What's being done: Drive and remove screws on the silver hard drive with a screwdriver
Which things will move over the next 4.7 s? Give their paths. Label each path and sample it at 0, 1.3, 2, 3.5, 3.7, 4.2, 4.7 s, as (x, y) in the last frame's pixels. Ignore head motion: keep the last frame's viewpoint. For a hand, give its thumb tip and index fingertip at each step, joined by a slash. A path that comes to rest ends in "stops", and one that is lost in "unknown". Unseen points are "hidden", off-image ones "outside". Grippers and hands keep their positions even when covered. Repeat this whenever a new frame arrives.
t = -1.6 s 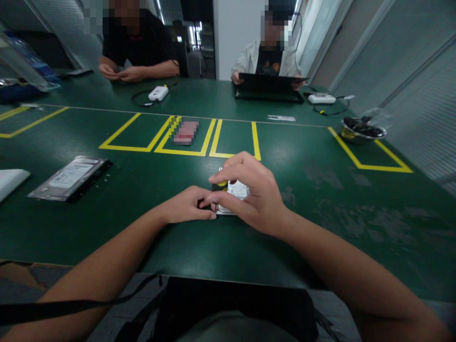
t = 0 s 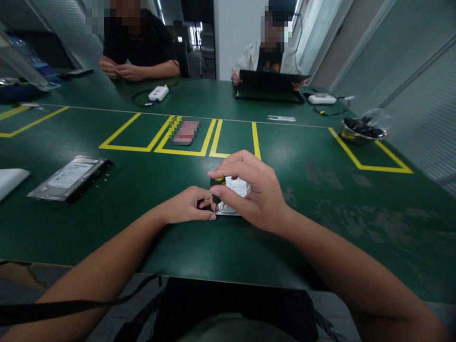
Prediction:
black and yellow screwdriver: (218, 189) (216, 191) (215, 191) (221, 188) (255, 163) (274, 179) (271, 182)
right hand: (219, 189)/(209, 178) (218, 192)/(209, 181) (217, 195)/(207, 183) (219, 193)/(210, 173) (256, 165)/(254, 142) (276, 193)/(271, 193) (267, 196)/(266, 195)

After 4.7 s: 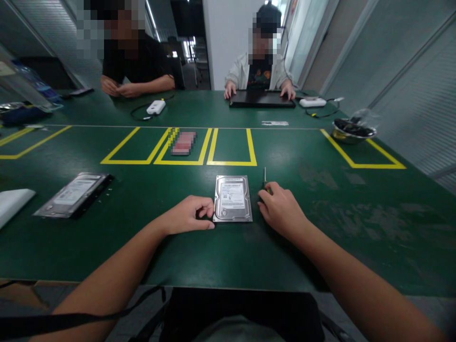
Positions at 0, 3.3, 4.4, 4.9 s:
left hand: (214, 227)/(207, 219) (100, 193)/(99, 190) (123, 175)/(122, 172) (111, 183)/(115, 178)

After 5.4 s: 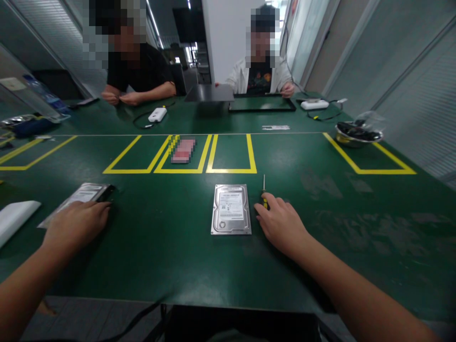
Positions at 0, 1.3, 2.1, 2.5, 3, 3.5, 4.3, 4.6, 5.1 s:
small silver screw: hidden (215, 211) (246, 207) hidden hidden hidden hidden hidden hidden
left hand: (110, 210)/(107, 209) (214, 212)/(210, 213) (242, 210)/(243, 211) (243, 214)/(246, 215) (247, 230)/(250, 231) (249, 233)/(253, 235) stops

